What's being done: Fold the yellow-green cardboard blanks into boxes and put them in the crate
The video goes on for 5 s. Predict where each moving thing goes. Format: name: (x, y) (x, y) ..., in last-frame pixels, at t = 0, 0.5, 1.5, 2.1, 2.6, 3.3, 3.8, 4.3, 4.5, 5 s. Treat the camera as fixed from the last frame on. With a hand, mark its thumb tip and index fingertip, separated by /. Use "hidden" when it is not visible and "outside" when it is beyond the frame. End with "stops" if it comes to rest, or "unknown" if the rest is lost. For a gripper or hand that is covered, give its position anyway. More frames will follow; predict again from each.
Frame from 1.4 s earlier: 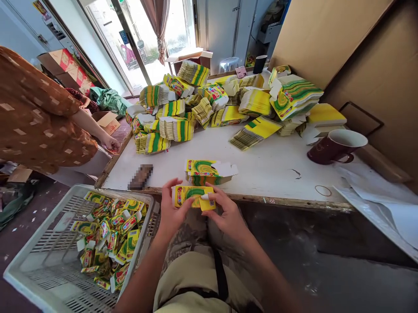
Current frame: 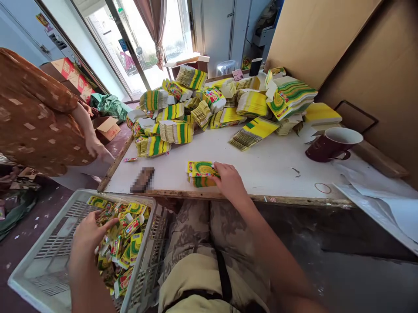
yellow-green cardboard box: (204, 168) (204, 164) (206, 166) (207, 158) (187, 179) (191, 187) (201, 190) (201, 210) (202, 214) (198, 209)
left hand: (117, 213)/(104, 213) (195, 199)/(190, 183) (203, 178)/(198, 171) (192, 173)/(187, 166) (166, 179)/(188, 166) (168, 185)/(193, 180) (171, 195)/(174, 169) (212, 225)/(204, 190) (212, 227)/(208, 197) (210, 219)/(201, 187)
right hand: (212, 175)/(211, 166) (212, 176)/(210, 165) (218, 181)/(210, 179) (218, 174)/(215, 163) (205, 194)/(201, 186) (197, 210)/(197, 195) (221, 193)/(214, 192) (208, 203)/(203, 187) (203, 205)/(199, 193) (204, 213)/(196, 201)

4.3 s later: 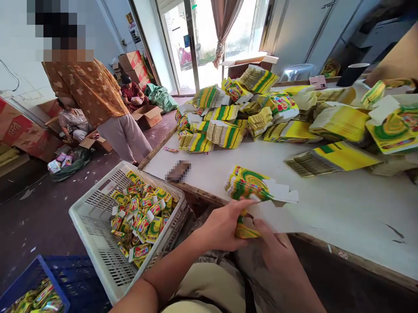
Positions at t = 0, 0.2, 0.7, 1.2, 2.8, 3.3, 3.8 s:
yellow-green cardboard box: (248, 224) (247, 229) (243, 222) (227, 210) hidden hidden hidden
yellow-green cardboard box: (251, 179) (251, 179) (251, 179) (251, 179) (253, 187) (248, 176) (220, 193)
left hand: (254, 245)/(253, 204) (251, 246)/(256, 212) (249, 236)/(248, 199) (210, 190)/(210, 187) (243, 196)/(249, 179) (239, 182)/(226, 156) (199, 183)/(213, 176)
right hand: (256, 220)/(251, 200) (247, 219)/(242, 204) (245, 228)/(238, 212) (235, 226)/(230, 214) (260, 190)/(259, 186) (249, 190)/(270, 179) (225, 212)/(231, 199)

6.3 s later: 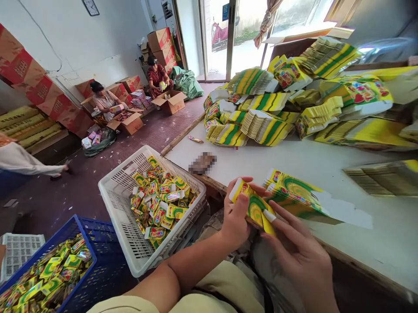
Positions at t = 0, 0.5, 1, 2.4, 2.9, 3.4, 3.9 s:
yellow-green cardboard box: (253, 207) (243, 198) (241, 194) (264, 200) (264, 201) (249, 194) hidden
left hand: (246, 194)/(250, 182) (229, 188)/(237, 177) (227, 185)/(229, 173) (258, 198)/(258, 198) (264, 203)/(264, 204) (236, 188)/(233, 188) (189, 175)/(181, 168)
right hand: (264, 229)/(264, 217) (251, 221)/(254, 207) (253, 218)/(253, 205) (273, 215)/(312, 194) (283, 208)/(288, 189) (260, 205)/(281, 190) (306, 195)/(311, 187)

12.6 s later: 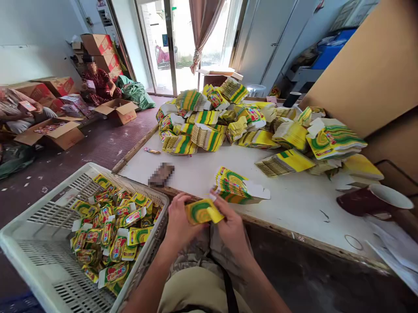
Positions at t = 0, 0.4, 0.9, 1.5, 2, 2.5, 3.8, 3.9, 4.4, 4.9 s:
yellow-green cardboard box: (203, 210) (180, 205) (178, 209) (158, 211) (140, 213) stops
yellow-green cardboard box: (235, 181) (235, 181) (235, 181) (232, 180) (228, 181) (195, 203) (205, 218) (207, 215) (195, 212) (156, 201)
left hand: (202, 221)/(192, 199) (176, 208)/(179, 195) (172, 204)/(178, 199) (138, 190)/(116, 191) (198, 204)/(193, 190) unknown
right hand: (213, 212)/(208, 197) (196, 222)/(191, 209) (190, 224)/(187, 218) (240, 189)/(242, 182) (230, 195)/(239, 188) (200, 217)/(202, 207) (204, 224)/(201, 201) (211, 217)/(206, 198) (204, 226)/(199, 217) (229, 198)/(237, 185)

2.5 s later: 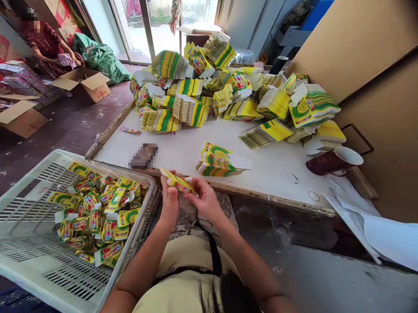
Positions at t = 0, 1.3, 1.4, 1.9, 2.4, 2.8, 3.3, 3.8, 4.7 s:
yellow-green cardboard box: (178, 182) (189, 195) (191, 191) (178, 190) (136, 184) hidden hidden hidden hidden
yellow-green cardboard box: (217, 154) (217, 154) (217, 154) (217, 154) (217, 154) (219, 151) (165, 188) (190, 180) (189, 197)
right hand: (183, 195)/(185, 185) (188, 200)/(184, 179) (195, 192)/(189, 176) (188, 203)/(182, 195) (212, 173)/(219, 159) (224, 161)/(230, 153) (173, 211)/(176, 193) (202, 186)/(195, 185) (189, 199)/(184, 180)

